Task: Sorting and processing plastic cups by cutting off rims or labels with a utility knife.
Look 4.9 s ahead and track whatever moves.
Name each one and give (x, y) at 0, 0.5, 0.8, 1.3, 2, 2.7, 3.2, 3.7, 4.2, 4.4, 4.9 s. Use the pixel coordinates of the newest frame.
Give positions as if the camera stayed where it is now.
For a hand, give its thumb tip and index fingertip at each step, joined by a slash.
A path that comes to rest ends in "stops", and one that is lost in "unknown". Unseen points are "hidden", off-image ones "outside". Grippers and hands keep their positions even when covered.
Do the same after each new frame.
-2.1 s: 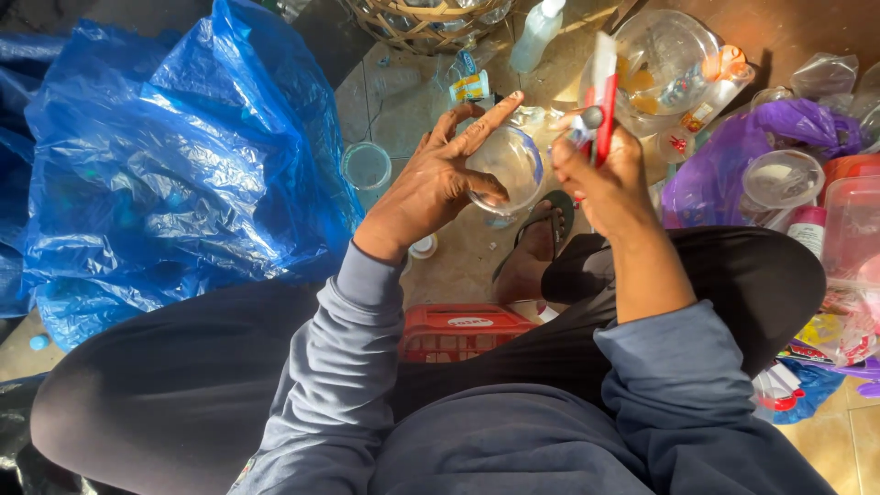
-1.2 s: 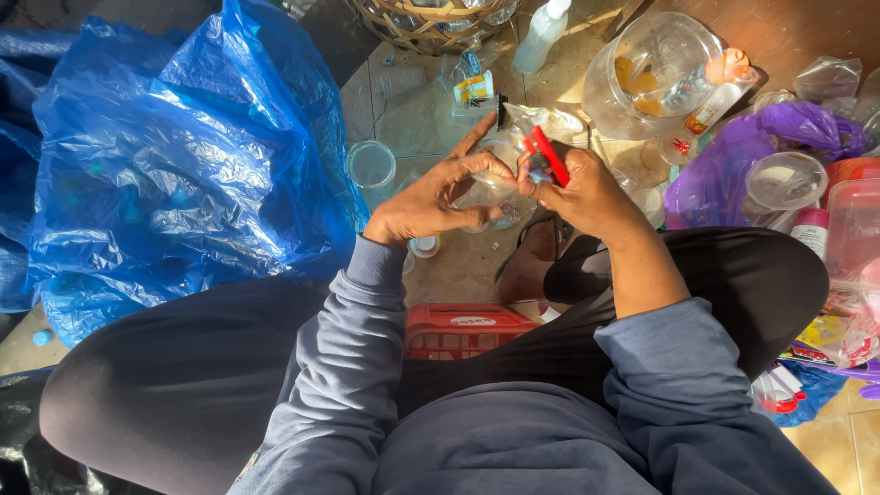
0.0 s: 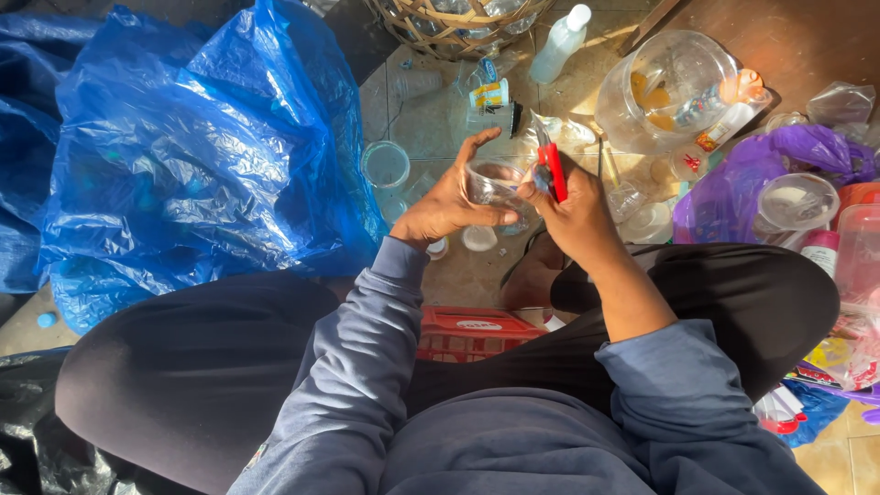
red utility knife: (553, 168) (528, 188) (536, 185) (570, 161) (568, 142) (552, 175) (545, 169) (555, 143) (522, 129) (514, 136) (579, 118)
large clear plastic cup: (495, 184) (476, 147) (475, 147) (492, 152) (510, 177) (436, 164) (442, 159) (458, 169) (478, 174) (467, 175) (489, 160)
left hand: (512, 228)/(498, 131) (498, 185)/(479, 99) (498, 182)/(478, 107) (514, 188)/(499, 104) (515, 195)/(522, 107) (447, 194)/(439, 108) (460, 195)/(439, 127) (462, 200)/(450, 136) (461, 204)/(455, 146) (464, 202)/(446, 141) (489, 192)/(465, 142)
right hand: (521, 184)/(536, 186) (544, 190)/(562, 216) (544, 186)/(568, 203) (531, 176)/(548, 175) (509, 173)/(533, 174) (529, 193)/(536, 198) (539, 169)/(531, 191) (531, 144)/(532, 158) (511, 169)/(511, 150) (493, 176)/(498, 149) (534, 120)/(554, 124)

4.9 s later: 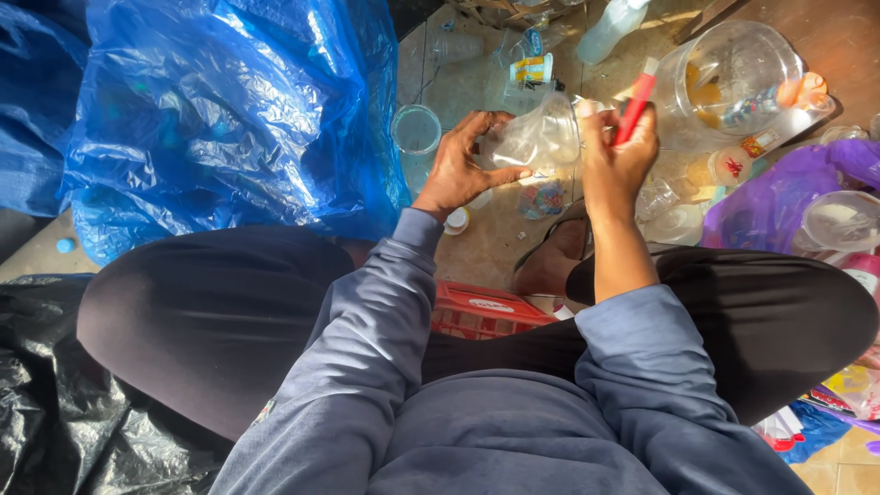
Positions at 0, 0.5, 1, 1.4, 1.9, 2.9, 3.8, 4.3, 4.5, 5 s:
red utility knife: (635, 106) (591, 110) (526, 137) (556, 114) (548, 118) (564, 111) (599, 115) (535, 169) (526, 173) (504, 176)
large clear plastic cup: (533, 139) (516, 149) (485, 137) (495, 156) (491, 156) (437, 179) (430, 182) stops
left hand: (528, 173)/(511, 117) (510, 174)/(509, 121) (458, 101)/(457, 115) (474, 112)/(474, 122) (455, 119)/(474, 125) (429, 185)/(446, 162) (439, 198)/(438, 147) (438, 198)/(431, 166) (439, 195)/(431, 164) (436, 187)/(420, 138)
right hand: (588, 102)/(608, 110) (535, 149)/(563, 142) (497, 168)/(522, 156) (499, 147)/(539, 122) (514, 145)/(541, 109) (524, 141)/(558, 127) (556, 136)/(587, 132) (521, 195)/(543, 186) (514, 196)/(536, 184) (506, 201)/(530, 184)

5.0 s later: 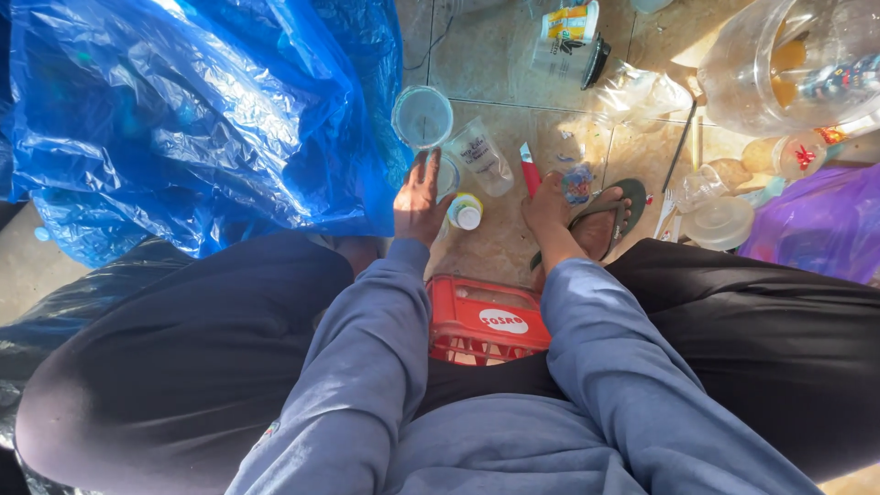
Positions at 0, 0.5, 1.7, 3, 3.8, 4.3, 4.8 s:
small clear cup with blue printed seal: hidden (550, 1) (547, 9) (544, 63) (502, 208) (492, 205) (491, 186)
small ribbed clear cup: hidden (457, 8) (484, 75) stops
large blue plastic bag: (206, 110) (221, 126) (245, 112) (227, 123) stops
left hand: (453, 197)/(436, 145) (404, 171)/(391, 150) (380, 110)/(380, 91) (477, 113)/(452, 83) (507, 229)/(507, 193) (488, 221)/(481, 196) (504, 206)/(504, 175)
right hand: (530, 196)/(559, 175) (486, 38)/outside (546, 16)/outside (553, 65)/(552, 60) (543, 211)/(551, 209) (555, 198)/(555, 179) (539, 193)/(551, 180)

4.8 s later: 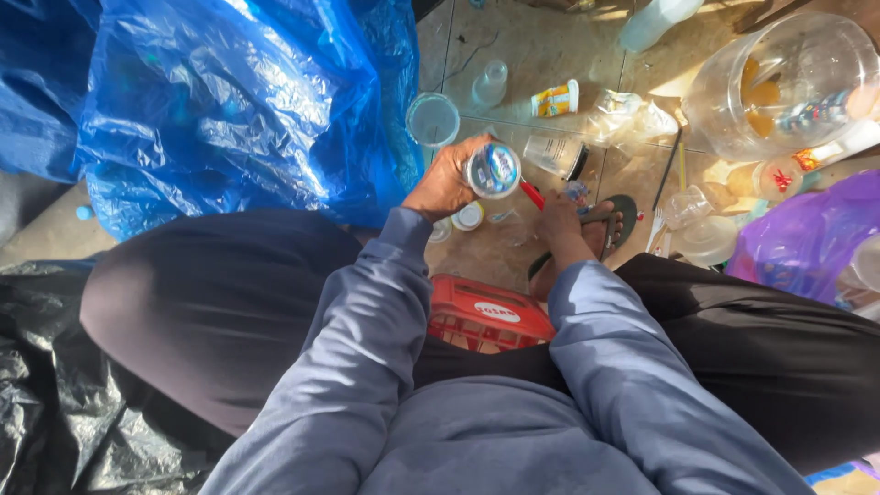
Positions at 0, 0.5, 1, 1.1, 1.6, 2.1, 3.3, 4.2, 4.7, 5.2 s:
red utility knife: (533, 195) (583, 180) (544, 193) (548, 193) (604, 178) (570, 181) (588, 174) (569, 180) (585, 179) (598, 160)
small clear cup with blue printed seal: (491, 169) (488, 147) (492, 161) (495, 165) (504, 173) (514, 193) (533, 199) (544, 184) (546, 181) (530, 164)
left hand: (502, 194)/(503, 163) (514, 181)/(502, 131) (510, 185)/(503, 142) (511, 188)/(504, 147) (517, 208)/(516, 164) (526, 243)/(519, 215) (540, 245)/(533, 225) (560, 233)/(553, 156) (566, 213)/(553, 176) (539, 199)/(515, 168)
right hand: (537, 212)/(549, 202) (579, 190)/(585, 177) (551, 206)/(555, 188) (550, 205)/(563, 186) (590, 193)/(619, 183) (523, 213)/(541, 184) (547, 200)/(563, 172) (553, 199)/(550, 188) (547, 187)/(553, 191) (577, 170)/(581, 176)

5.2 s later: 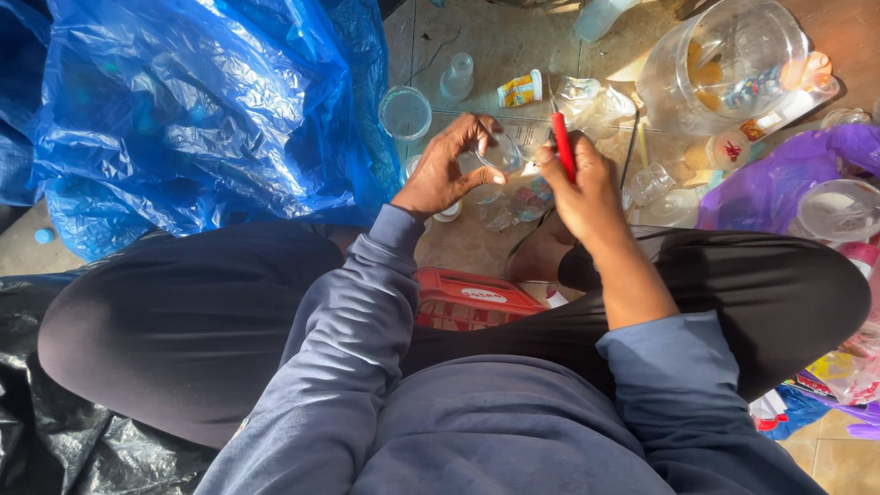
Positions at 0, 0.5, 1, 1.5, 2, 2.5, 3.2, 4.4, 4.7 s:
red utility knife: (562, 143) (528, 180) (550, 181) (543, 179) (538, 174) (571, 159) (547, 160) (535, 171) (546, 155)
left hand: (509, 185)/(484, 156) (477, 166)/(480, 145) (496, 155)/(483, 162) (505, 183)/(495, 162) (517, 206)/(517, 110) (529, 171)/(509, 122) (503, 151)/(503, 113) (504, 123)/(512, 115) (496, 134)/(499, 101)
right hand: (544, 154)/(549, 160) (534, 192)/(537, 199) (549, 190)/(567, 195) (518, 192)/(529, 186) (506, 186)/(527, 181) (519, 171)/(547, 156) (563, 167)/(553, 183) (552, 172)/(555, 215) (553, 163)/(561, 183)

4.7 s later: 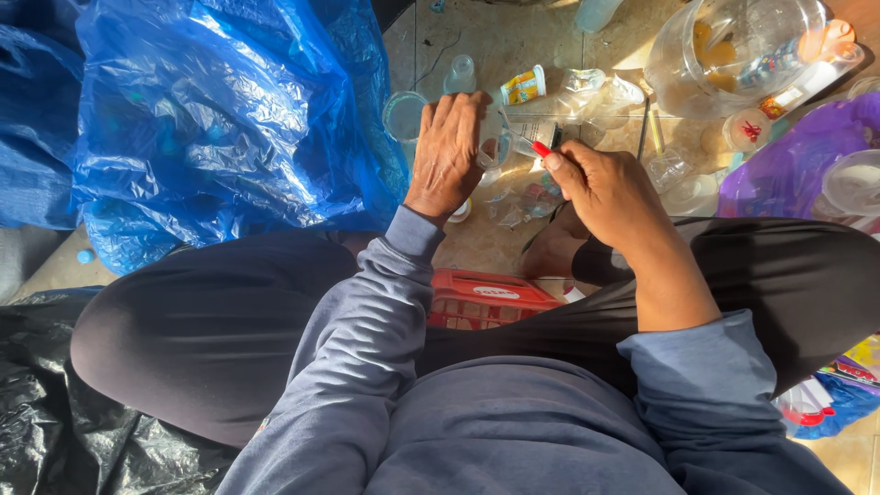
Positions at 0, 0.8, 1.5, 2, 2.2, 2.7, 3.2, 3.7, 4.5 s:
red utility knife: (542, 150) (537, 164) (548, 139) (542, 137) (548, 140) (573, 119) (542, 127) (529, 138) (566, 153)
small clear cup with blue printed seal: (491, 136) (498, 153) (507, 140) (503, 133) (495, 130) (503, 133) (510, 146) (489, 154) (468, 159)
left hand: (491, 132)/(490, 99) (509, 123)/(513, 121) (524, 148)/(507, 102) (496, 135)/(487, 99) (491, 139)/(482, 101) (511, 155)/(507, 101) (514, 166)/(512, 115) (504, 192)/(487, 161) (474, 193)/(468, 147)
right hand: (549, 157)/(559, 177) (549, 154)/(559, 201) (522, 157)/(542, 160) (523, 157)/(524, 164) (524, 153)/(521, 162) (540, 135)/(539, 126) (540, 148)/(544, 150) (517, 154)/(521, 160) (556, 166)/(564, 173)

